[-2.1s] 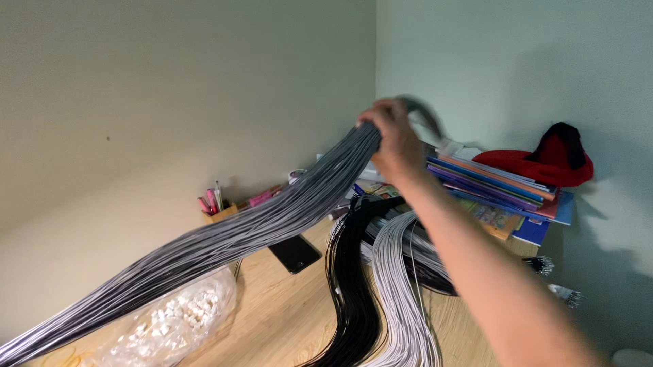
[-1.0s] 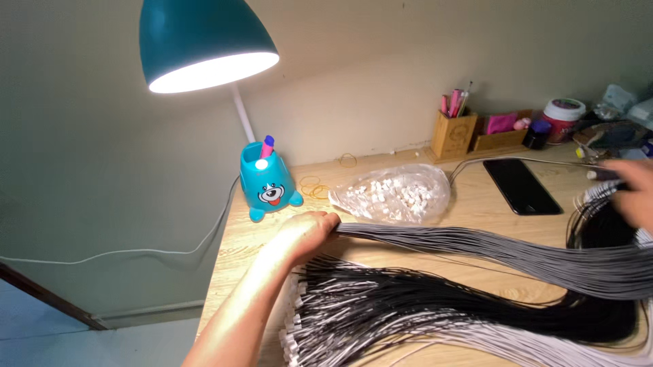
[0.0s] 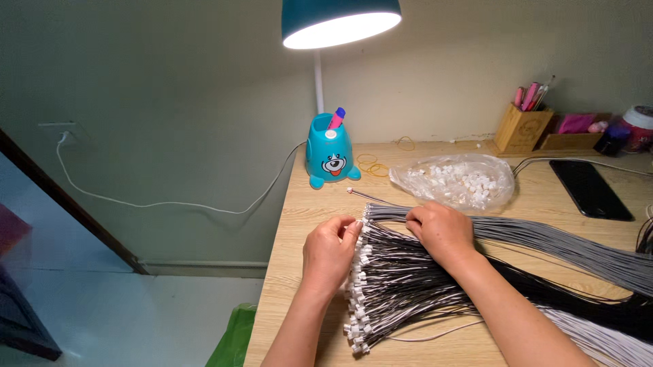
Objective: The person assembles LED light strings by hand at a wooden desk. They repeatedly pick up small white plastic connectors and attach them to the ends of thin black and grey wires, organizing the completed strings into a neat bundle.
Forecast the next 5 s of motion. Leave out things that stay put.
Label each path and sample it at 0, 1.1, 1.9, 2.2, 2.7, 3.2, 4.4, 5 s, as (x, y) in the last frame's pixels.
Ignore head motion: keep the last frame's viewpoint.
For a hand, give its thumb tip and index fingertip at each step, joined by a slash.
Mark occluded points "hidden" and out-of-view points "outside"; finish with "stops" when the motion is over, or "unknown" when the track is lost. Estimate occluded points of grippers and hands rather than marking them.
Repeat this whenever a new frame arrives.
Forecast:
bundle of grey wires: (520, 234) (503, 226) stops
single grey wire: hidden (524, 289) (535, 301) (525, 306) (529, 299) (526, 292) (549, 290) (510, 298)
left hand: (359, 223)/(355, 221) (371, 362)/(355, 348) (371, 327)/(370, 315) (366, 289)/(367, 280) (375, 353)/(361, 325) (364, 313)/(360, 313) (366, 323)/(368, 325) (358, 316)/(354, 315)
right hand: (409, 224)/(412, 223) (443, 293)/(436, 284) (433, 331)/(428, 331) (442, 352)/(438, 356) (444, 318)/(440, 325) (427, 307)/(427, 296) (463, 270)/(454, 260) (404, 317)/(398, 301)

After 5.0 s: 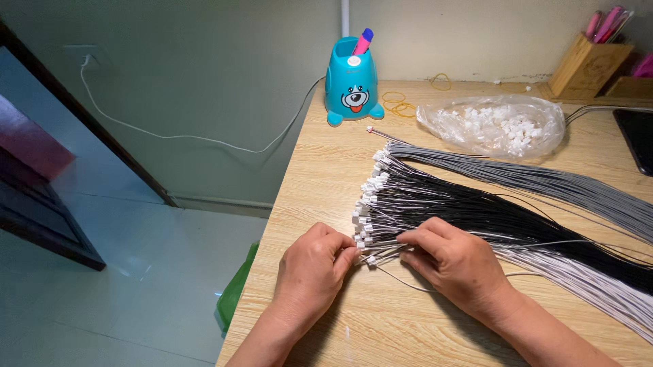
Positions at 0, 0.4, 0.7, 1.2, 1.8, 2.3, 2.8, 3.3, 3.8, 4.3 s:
white connector with black and white wires: hidden hidden (389, 276) (385, 269) (406, 264) (411, 261) (411, 265) (411, 264) (417, 264) (418, 263)
single grey wire: (525, 246) (519, 240) (525, 238) (536, 246) (537, 239) (536, 236) (537, 234) (532, 239) (534, 234) (533, 229)
left hand: (357, 250)/(353, 249) (351, 244)/(349, 254) (366, 262)/(361, 267) (366, 255)/(371, 258) (394, 259)/(393, 257) (397, 258)/(397, 253) (395, 264)/(394, 255) (397, 263)/(395, 256) stops
right hand: (405, 256)/(401, 240) (402, 246)/(405, 245) (408, 232)/(413, 236) (417, 264)/(407, 258) (419, 262)/(411, 256) (425, 262)/(425, 267) (428, 267)/(428, 274) (422, 263)/(420, 268) (426, 264)/(425, 267) (425, 259)/(430, 269)

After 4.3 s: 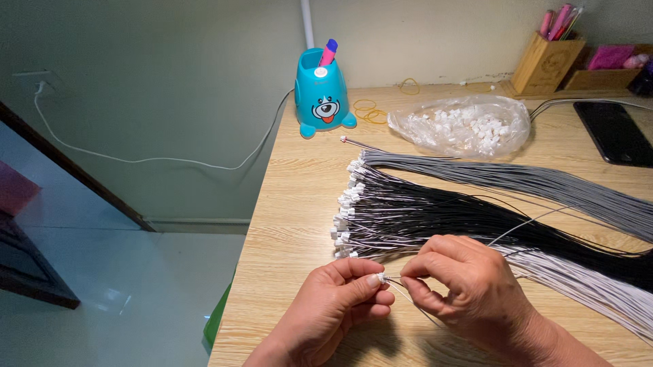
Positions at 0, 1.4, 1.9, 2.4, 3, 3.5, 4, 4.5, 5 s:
white connector with black and white wires: (395, 282) (405, 267) (407, 261) (405, 263) (384, 304) stops
white connector with black and white wires: hidden hidden hidden hidden hidden (371, 226) (369, 211) (367, 213) (369, 247)
single grey wire: (508, 232) (519, 225) (521, 219) (513, 220) (541, 253) (445, 276) stops
left hand: (381, 278)/(380, 271) (394, 261)/(394, 257) (399, 255)/(399, 249) (397, 258)/(397, 252) (344, 246)/(341, 237) (368, 220)/(370, 208) (359, 201)/(356, 188) (351, 199)/(360, 194) (362, 247)/(366, 245)
right hand: (406, 273)/(411, 283) (416, 256)/(421, 267) (413, 252)/(422, 264) (406, 256)/(413, 263) (412, 298)/(416, 297) (474, 136)/(470, 134) (481, 143)/(470, 152) (481, 129)/(470, 123) (428, 190)/(423, 185)

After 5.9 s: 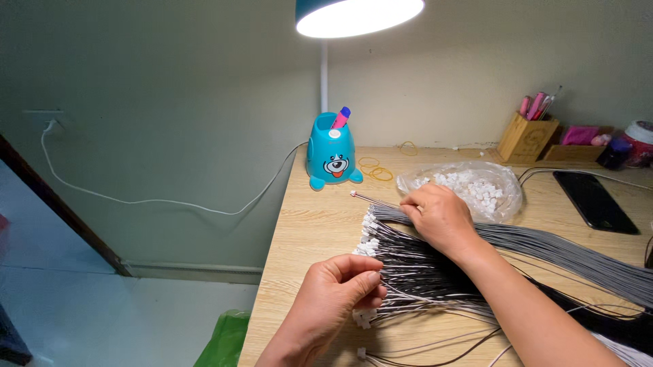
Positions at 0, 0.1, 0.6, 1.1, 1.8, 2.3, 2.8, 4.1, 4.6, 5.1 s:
white connector with black and white wires: (388, 281) (389, 283) (388, 282) (386, 284) (380, 288) (386, 315) stops
single grey wire: hidden (426, 211) (503, 262) (526, 247) (499, 217) (530, 254) (515, 288) (509, 285) stops
left hand: (378, 275)/(382, 269) (379, 275)/(383, 269) (379, 276)/(380, 269) (376, 277)/(377, 271) (364, 284)/(370, 281) (376, 317)/(384, 309) (385, 309)/(384, 305) stops
right hand: (405, 206)/(404, 207) (411, 208)/(412, 210) (413, 278)/(413, 281) (454, 255)/(452, 254) (497, 223)/(498, 219) (456, 270)/(455, 264) (410, 314)/(409, 310) (415, 313)/(420, 322) stops

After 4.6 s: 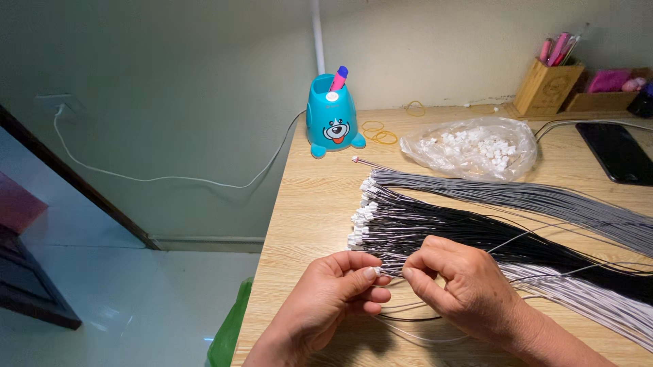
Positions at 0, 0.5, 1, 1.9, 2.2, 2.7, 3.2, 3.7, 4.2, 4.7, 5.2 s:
white connector with black and white wires: (386, 273) (387, 272) (384, 274) (391, 275) (394, 276) (395, 277) (399, 279) (394, 320) (391, 306) stops
single grey wire: (506, 242) (508, 242) (502, 242) (502, 244) (502, 245) (503, 245) (502, 246) (524, 255) (523, 254) hidden hidden
left hand: (377, 271)/(378, 266) (379, 271)/(378, 266) (381, 271)/(380, 266) (386, 274)/(385, 271) (386, 276)/(385, 274) (388, 277)/(385, 276) (393, 277)/(391, 278) (383, 328)/(385, 315) (362, 278)/(357, 278) (363, 264)/(362, 264) (367, 263)/(374, 257)
right hand: (408, 271)/(412, 281) (412, 273)/(415, 283) (400, 273)/(404, 281) (404, 276)/(409, 290) (402, 278)/(406, 290) (406, 276)/(413, 290) (400, 278)/(404, 289) (407, 315)/(402, 316) (412, 280)/(407, 283) (414, 182)/(410, 182) (415, 177)/(413, 183)

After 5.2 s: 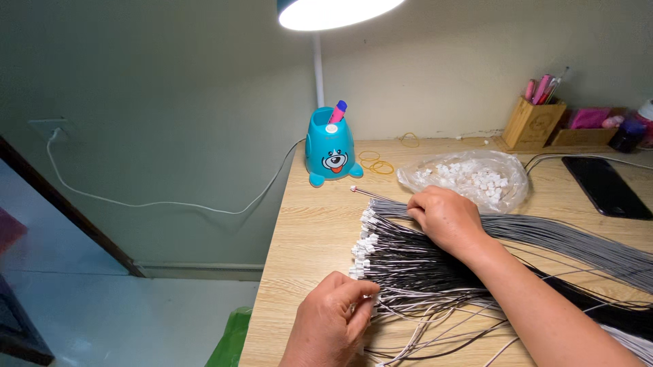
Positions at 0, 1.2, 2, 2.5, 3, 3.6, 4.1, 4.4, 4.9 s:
white connector with black and white wires: (381, 298) (404, 320) (404, 320) (408, 320) (410, 321) (413, 326) outside outside outside
left hand: (370, 299)/(377, 293) (380, 300)/(381, 292) (380, 303)/(381, 296) (382, 305)/(384, 298) (383, 305)/(385, 299) (389, 312)/(390, 307) (346, 299)/(350, 294) (376, 326)/(373, 312) (364, 312)/(361, 308)
right hand: (413, 209)/(411, 214) (420, 308)/(414, 309) (419, 304)/(420, 310) (417, 305)/(421, 310) (419, 309)/(422, 314) (414, 319)/(414, 327) (402, 362)/(409, 362) (404, 341)/(401, 338) (427, 202)/(419, 198)

